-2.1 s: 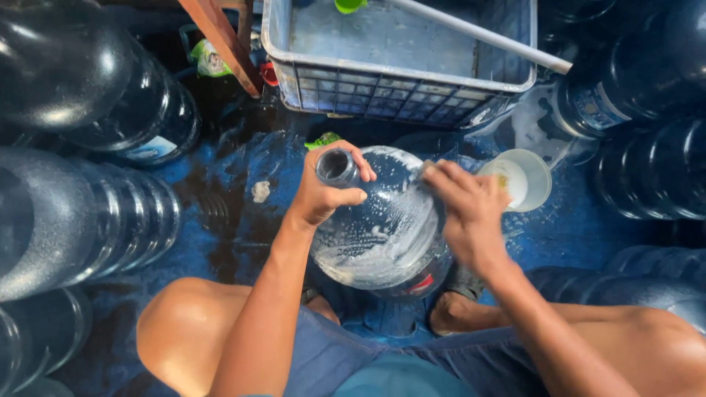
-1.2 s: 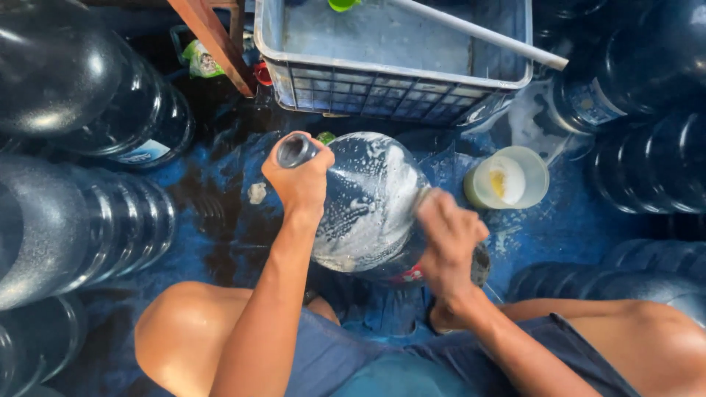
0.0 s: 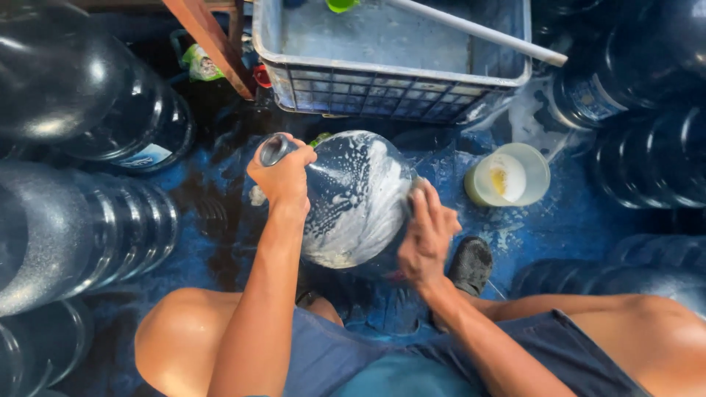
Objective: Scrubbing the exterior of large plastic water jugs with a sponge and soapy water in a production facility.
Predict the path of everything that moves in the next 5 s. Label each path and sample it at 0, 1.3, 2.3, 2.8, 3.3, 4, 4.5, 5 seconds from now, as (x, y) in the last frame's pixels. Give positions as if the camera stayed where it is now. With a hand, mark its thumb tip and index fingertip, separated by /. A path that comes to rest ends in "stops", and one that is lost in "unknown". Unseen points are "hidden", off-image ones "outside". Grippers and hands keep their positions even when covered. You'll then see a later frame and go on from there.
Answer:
large clear water jug with red label: (355, 203) (365, 202) (365, 219) (365, 219) (377, 230) (351, 204) (352, 198) (358, 197)
small dark scrubbing sponge: (416, 192) (404, 231) (386, 213) (374, 201) (391, 161) (409, 217) (398, 192) (389, 233)
left hand: (316, 153)/(295, 137) (333, 181)/(311, 151) (350, 204)/(341, 177) (353, 205)/(345, 179) (363, 215)/(358, 190) (315, 180)/(297, 153) (315, 172)/(297, 144) (315, 170)/(298, 143)
right hand: (417, 218)/(411, 189) (416, 269)/(393, 246) (431, 234)/(378, 215) (411, 230)/(361, 207) (419, 181)/(373, 162) (412, 249)/(401, 222) (407, 220)/(387, 192) (392, 257)/(375, 246)

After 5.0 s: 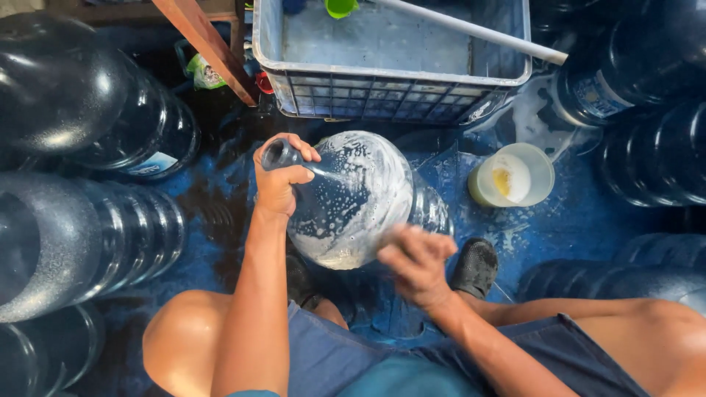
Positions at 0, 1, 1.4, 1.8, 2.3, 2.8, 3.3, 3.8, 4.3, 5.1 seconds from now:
large clear water jug with red label: (359, 203) (357, 221) (360, 217) (359, 216) (366, 208) (362, 219) (361, 220) (362, 228) (365, 233) (369, 221)
small dark scrubbing sponge: (389, 238) (399, 224) (415, 234) (428, 213) (405, 210) (430, 222) (414, 212) (409, 227) (428, 209) (368, 252)
left hand: (315, 177)/(298, 151) (329, 204)/(318, 174) (331, 171)/(310, 140) (327, 164)/(310, 146) (340, 190)/(316, 163) (335, 201)/(317, 174) (342, 166)/(312, 155) (337, 184)/(321, 168) (343, 199)/(322, 177) (348, 210)/(333, 188)
right hand: (393, 262)/(376, 251) (408, 249)/(388, 227) (418, 264)/(413, 237) (437, 236)/(426, 208) (418, 236)/(393, 215) (434, 242)/(421, 219) (423, 234)/(397, 214) (423, 259)/(405, 229) (442, 232)/(424, 207) (401, 278)/(358, 260)

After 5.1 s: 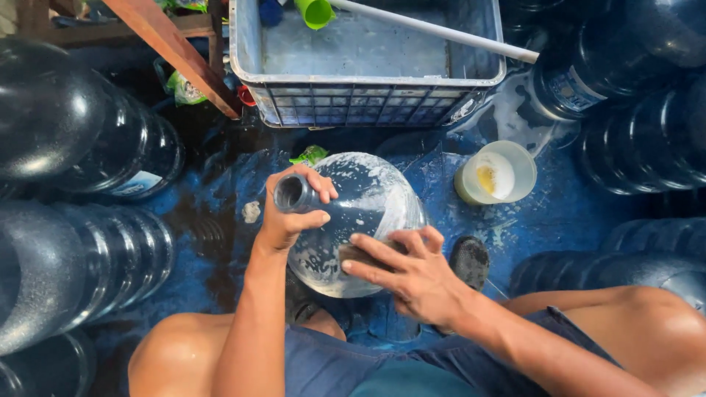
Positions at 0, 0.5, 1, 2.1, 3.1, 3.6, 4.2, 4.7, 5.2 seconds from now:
large clear water jug with red label: (355, 225) (356, 230) (354, 222) (345, 225) (345, 220) (345, 215) (346, 226) (350, 233) (361, 240)
small dark scrubbing sponge: (355, 257) (387, 183) (360, 261) (410, 217) (403, 247) (407, 220) (406, 218) (375, 222) (368, 165)
left hand: (333, 216)/(317, 194) (340, 224)/(326, 201) (330, 217)/(324, 191) (322, 216)/(305, 191) (315, 206)/(295, 181) (316, 200)/(296, 176) (330, 222)/(318, 194) (342, 232)/(339, 211) (358, 239)/(362, 224)
right hand: (390, 280)/(345, 265) (422, 209)/(378, 179) (391, 282)/(352, 265) (419, 237)/(398, 216) (407, 265)/(404, 238) (402, 247)/(402, 222) (416, 241)/(404, 216) (419, 258)/(366, 226) (399, 182)/(361, 158)

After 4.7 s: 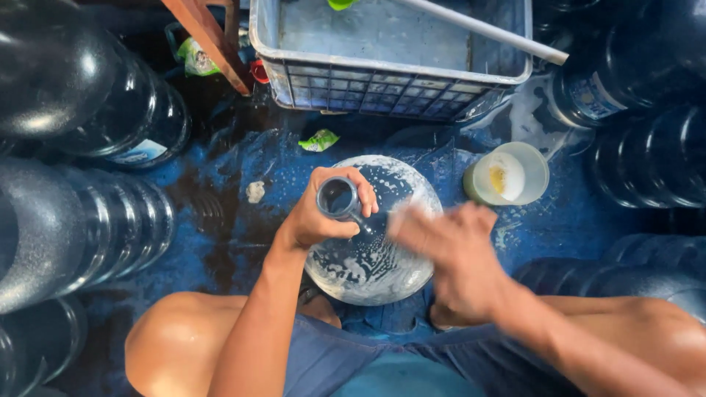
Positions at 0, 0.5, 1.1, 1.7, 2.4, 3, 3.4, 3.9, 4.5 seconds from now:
large clear water jug with red label: (372, 229) (383, 238) (376, 227) (362, 221) (378, 237) (400, 253) (391, 236) (370, 217) (355, 183)
small dark scrubbing sponge: (397, 221) (394, 160) (396, 162) (417, 192) (434, 186) (400, 180) (419, 163) (430, 181) (507, 164)
left hand: (364, 228)/(363, 206) (379, 237)/(385, 221) (374, 224)/(377, 204) (343, 221)/(337, 193) (366, 243)/(367, 216) (393, 258)/(404, 244) (379, 240)/(378, 214) (336, 201)/(318, 171) (298, 153)/(262, 144)
right hand: (438, 262)/(388, 223) (424, 181)/(386, 152) (420, 184)/(383, 159) (433, 215)/(410, 186) (448, 202)/(430, 175) (423, 191)/(393, 170) (436, 178)/(416, 152) (441, 210)/(435, 167) (506, 177)/(511, 159)

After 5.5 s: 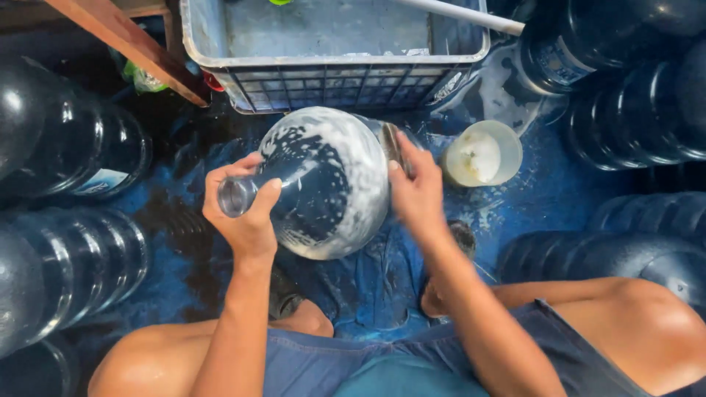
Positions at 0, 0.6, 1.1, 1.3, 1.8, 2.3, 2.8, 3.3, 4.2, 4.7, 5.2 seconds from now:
large clear water jug with red label: (329, 183) (315, 206) (317, 200) (319, 197) (317, 192) (315, 189) (314, 189) (315, 183) (316, 177) stops
small dark scrubbing sponge: (394, 146) (382, 194) (382, 176) (391, 169) (372, 185) (386, 174) (369, 196) (363, 201) (359, 204) (359, 198) (354, 192)
left hand: (282, 175)/(246, 175) (240, 194)/(212, 194) (239, 184)/(213, 190) (239, 181)/(217, 189) (233, 171)/(215, 179) (230, 175)/(211, 182) (225, 164)/(209, 173) (225, 158)/(204, 162) (218, 154)/(196, 162) (219, 162)/(202, 170) (220, 163)/(200, 173)
right hand: (392, 169)/(398, 134) (384, 220)/(383, 194) (379, 204)/(381, 174) (390, 192)/(392, 167) (366, 214)/(374, 179) (380, 196)/(388, 168) (358, 222)/(368, 191) (354, 229)/(361, 198) (350, 229)/(357, 201) (349, 220)/(357, 195) (346, 214)/(352, 191)

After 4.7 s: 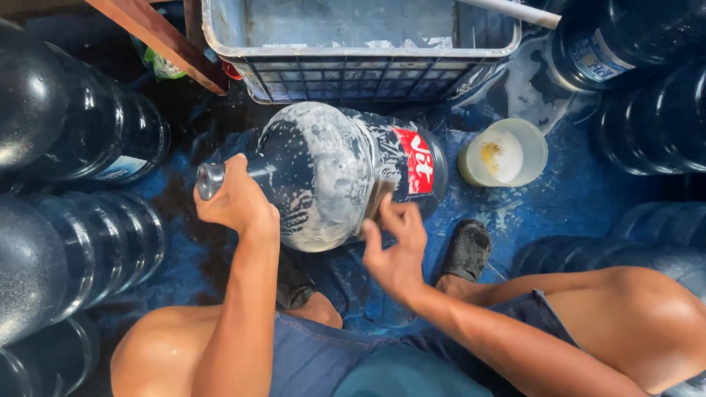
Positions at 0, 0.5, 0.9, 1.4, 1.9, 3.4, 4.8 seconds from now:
large clear water jug with red label: (333, 175) (332, 176) (333, 177) (333, 181) (338, 195) (341, 194) (336, 179)
small dark scrubbing sponge: (377, 201) (373, 194) (372, 200) (379, 180) (386, 152) (393, 178) (425, 187)
left hand: (240, 158)/(223, 165) (241, 159)/(222, 168) (241, 155)/(220, 164) (251, 155)/(225, 157) (274, 167)/(246, 164) (263, 162)/(238, 162) (246, 156)/(218, 166)
right hand: (365, 222)/(376, 197) (363, 216)/(370, 193) (356, 223)/(368, 201) (369, 200)/(377, 187) (383, 168)/(389, 157) (391, 202)/(395, 177) (420, 205)/(426, 191)

